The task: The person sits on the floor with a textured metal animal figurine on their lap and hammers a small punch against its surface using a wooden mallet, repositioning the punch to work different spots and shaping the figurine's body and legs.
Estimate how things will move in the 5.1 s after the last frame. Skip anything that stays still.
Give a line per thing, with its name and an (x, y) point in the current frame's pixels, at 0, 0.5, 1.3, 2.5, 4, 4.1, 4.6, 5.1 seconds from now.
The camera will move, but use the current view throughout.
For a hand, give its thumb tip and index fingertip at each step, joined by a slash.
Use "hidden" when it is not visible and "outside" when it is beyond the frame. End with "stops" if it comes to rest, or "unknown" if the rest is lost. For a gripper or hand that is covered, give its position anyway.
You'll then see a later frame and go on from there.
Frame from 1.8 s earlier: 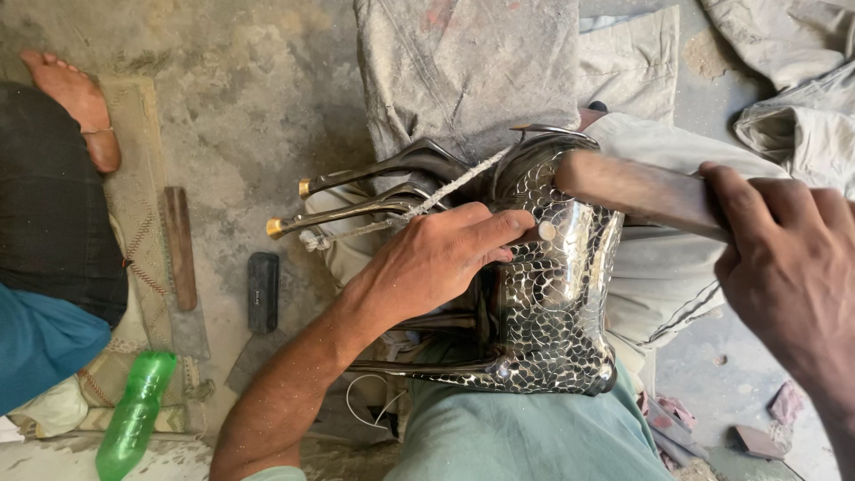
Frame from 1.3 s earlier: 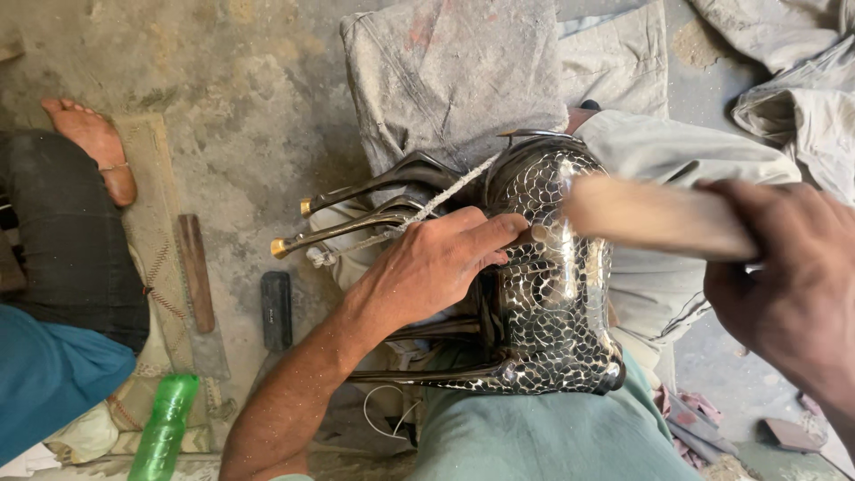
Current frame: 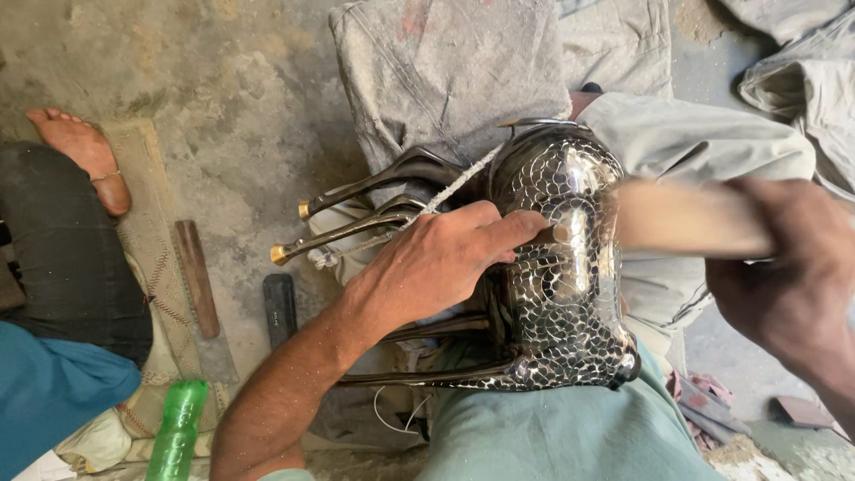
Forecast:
wooden mallet stick: (715, 222) (784, 208) (670, 243) (667, 199) (765, 209) (669, 222) (654, 232) (648, 165)
small metal punch: (546, 235) (547, 238) (545, 236) (519, 217) (530, 210) (521, 214) (495, 186) (505, 188)
left hand: (508, 255)/(539, 224) (496, 247)/(542, 220) (501, 249)/(543, 219) (514, 236)/(529, 200) (510, 236)/(533, 194) (509, 237)/(533, 193) (507, 221)/(509, 184) (504, 228)/(499, 190)
right hand: (716, 229)/(730, 200) (692, 240)/(734, 186) (708, 259)/(725, 220) (691, 220)/(699, 173) (704, 239)/(745, 175) (708, 245)/(738, 175) (694, 262)/(701, 203) (681, 240)/(690, 139)

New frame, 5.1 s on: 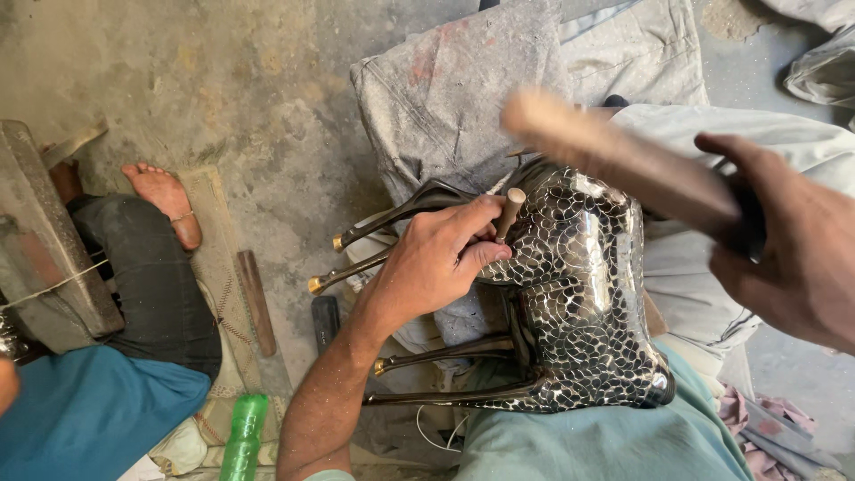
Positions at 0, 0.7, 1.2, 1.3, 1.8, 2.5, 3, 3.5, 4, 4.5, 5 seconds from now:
wooden mallet stick: (661, 180) (611, 181) (607, 135) (581, 128) (541, 145) (509, 119) (514, 129) (545, 175) (525, 178) (552, 187) (676, 205)
small metal punch: (509, 215) (499, 224) (464, 214) (459, 214) (463, 218) (464, 214) (466, 218) (474, 227) (478, 226) (485, 226) (492, 247)
left hand: (511, 253)/(502, 218) (507, 249)/(496, 217) (485, 243)/(469, 216) (484, 242)/(463, 220) (484, 240)/(465, 220) (487, 244)/(468, 225) (485, 247)/(469, 235) (485, 249)/(475, 221) (486, 252)/(479, 224) (487, 255)/(485, 217) (490, 275)/(492, 237)
right hand: (704, 255)/(703, 152) (682, 216)/(672, 151) (655, 211)/(676, 149) (636, 198)/(659, 137) (592, 142)/(590, 114) (600, 142)/(588, 117) (602, 171)/(597, 129) (616, 183)/(616, 141) (619, 197)/(619, 162) (635, 236)/(645, 192) (715, 260)/(716, 182)

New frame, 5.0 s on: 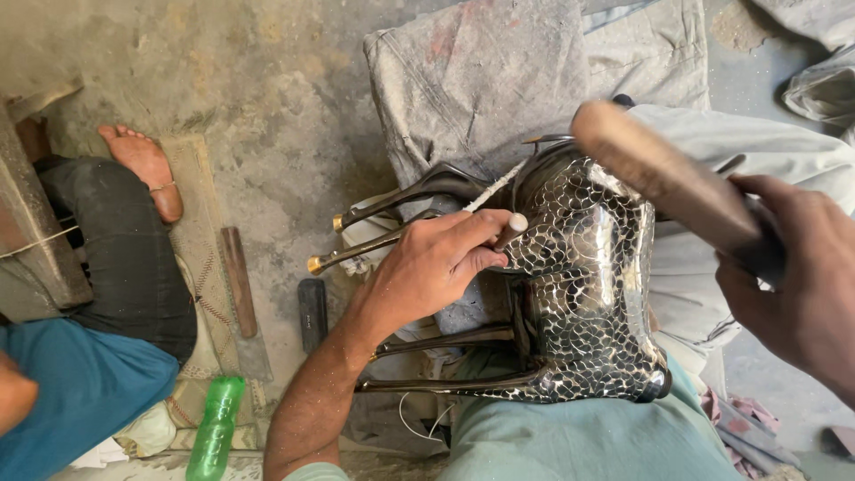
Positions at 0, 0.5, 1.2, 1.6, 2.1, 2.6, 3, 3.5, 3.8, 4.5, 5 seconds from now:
wooden mallet stick: (695, 200) (686, 210) (804, 149) (818, 180) (810, 200) (806, 228) (698, 223) (791, 182) (651, 205) (768, 104) (728, 133)
small metal punch: (510, 231) (512, 236) (516, 235) (523, 238) (529, 236) (535, 236) (528, 239) (495, 223) (499, 228) (486, 217) (491, 217)
left hand: (505, 260)/(512, 220) (502, 257)/(517, 224) (502, 257)/(523, 217) (504, 259)/(525, 218) (503, 256)/(528, 221) (506, 257)/(530, 220) (501, 253)/(521, 221) (490, 250)/(498, 211) (487, 249)/(497, 212) (481, 248)/(484, 200) (481, 248)/(487, 204)
right hand: (728, 258)/(740, 179) (746, 260)/(743, 180) (722, 254)/(740, 191) (714, 252)/(720, 197) (712, 245)/(741, 206) (732, 245)/(750, 214) (765, 264)/(751, 208) (707, 226)/(718, 170) (730, 240)/(708, 176) (732, 191)/(726, 155) (685, 197)/(700, 151)

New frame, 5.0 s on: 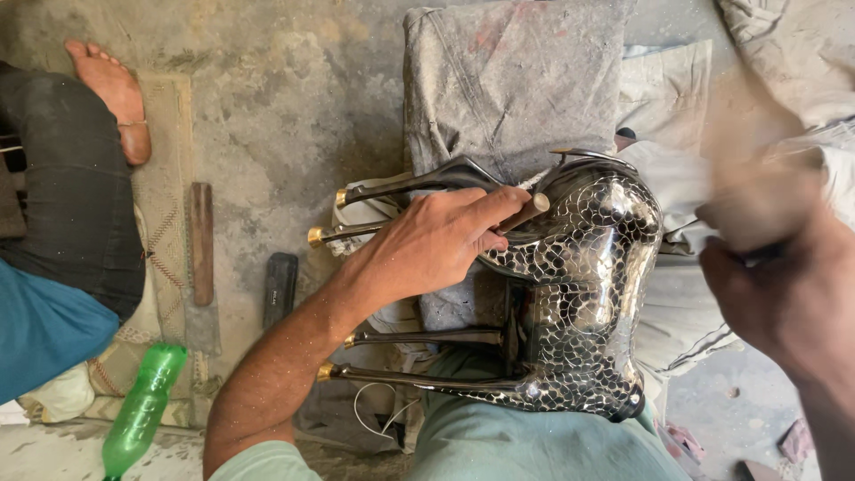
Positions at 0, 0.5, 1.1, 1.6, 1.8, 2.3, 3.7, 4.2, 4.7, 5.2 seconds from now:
wooden mallet stick: (761, 174) (669, 213) (671, 231) (672, 263) (652, 277) (657, 290) (723, 317) (729, 310) (725, 295) (733, 257)
small metal punch: (524, 214) (523, 220) (533, 225) (538, 231) (528, 237) (539, 240) (346, 379) (362, 356) (435, 279) (544, 194)
left hand: (505, 243)/(525, 199) (495, 238)/(532, 199) (495, 243)/(534, 206) (482, 232)/(541, 216) (476, 233)/(548, 213) (480, 230)/(545, 216) (389, 389)/(352, 367) (406, 369)/(371, 345) (474, 307)/(445, 274) (524, 233)/(545, 179)
right hand: (708, 227)/(732, 186) (698, 239)/(720, 182) (691, 272)/(719, 232) (675, 299)/(712, 252) (666, 312)/(701, 263) (667, 338)/(705, 285) (676, 322)/(707, 310) (683, 317)/(712, 306) (681, 306)/(712, 300) (705, 311)/(747, 258)

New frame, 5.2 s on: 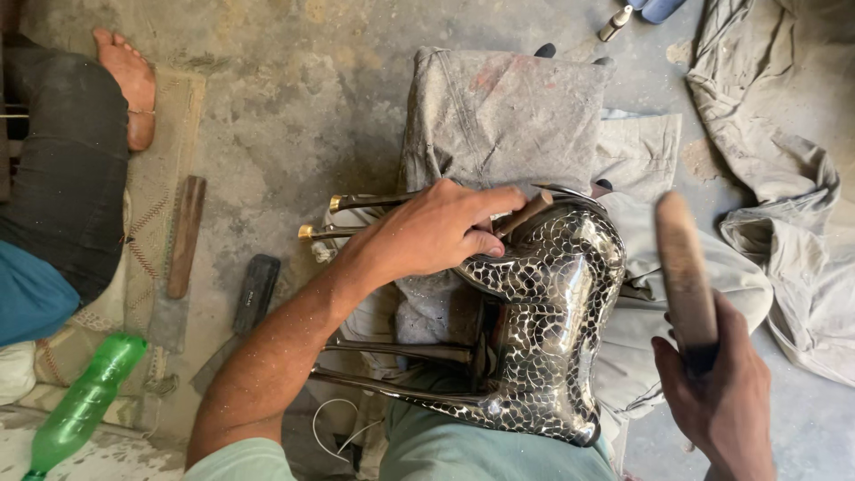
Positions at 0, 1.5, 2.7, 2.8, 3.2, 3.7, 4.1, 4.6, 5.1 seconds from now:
wooden mallet stick: (689, 297) (635, 269) (687, 253) (637, 267) (629, 293) (616, 305) (624, 294) (568, 165) (457, 90)
small metal punch: (525, 214) (526, 231) (518, 223) (515, 225) (517, 231) (428, 242) (359, 212) stops
left hand: (503, 248)/(527, 201) (496, 252)/(525, 218) (489, 247)/(511, 219) (488, 245)/(512, 218) (483, 243)/(514, 216) (398, 257)/(403, 237) (372, 233)/(356, 212) (383, 216)/(355, 191) (386, 212)/(371, 201)
right hand: (662, 345)/(702, 299) (657, 320)/(693, 268) (642, 318)/(676, 263) (645, 318)/(680, 263) (644, 338)/(662, 278) (588, 344)/(617, 305) (602, 337)/(631, 294) (615, 220)/(611, 135) (493, 90)/(419, 31)

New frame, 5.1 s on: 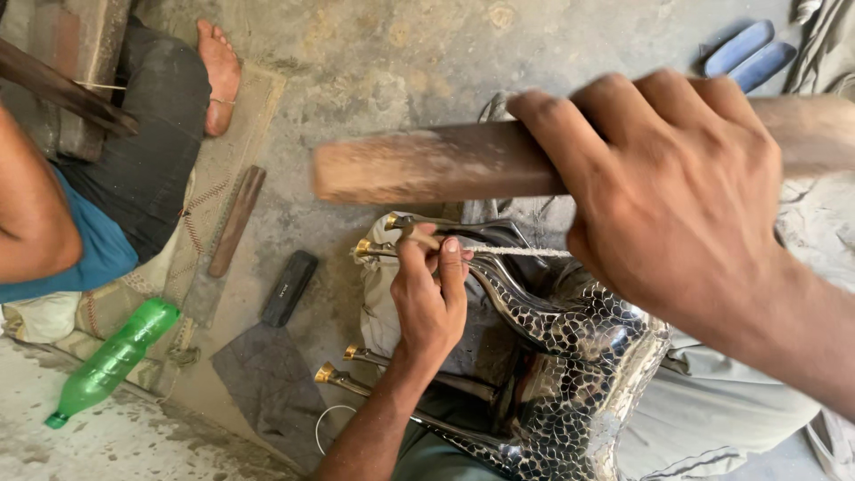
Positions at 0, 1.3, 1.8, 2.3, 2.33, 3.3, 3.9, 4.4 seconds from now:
wooden mallet stick: (568, 155) (547, 142) (515, 158) (538, 143) (536, 139) (528, 144) (436, 145) (497, 142)
right hand: (602, 160)/(547, 99) (522, 142)/(501, 124) (517, 137)/(495, 127) (504, 135)/(487, 127) (499, 131)/(483, 128) (499, 133)/(477, 125) (473, 144)/(457, 112) (471, 147)/(458, 133)

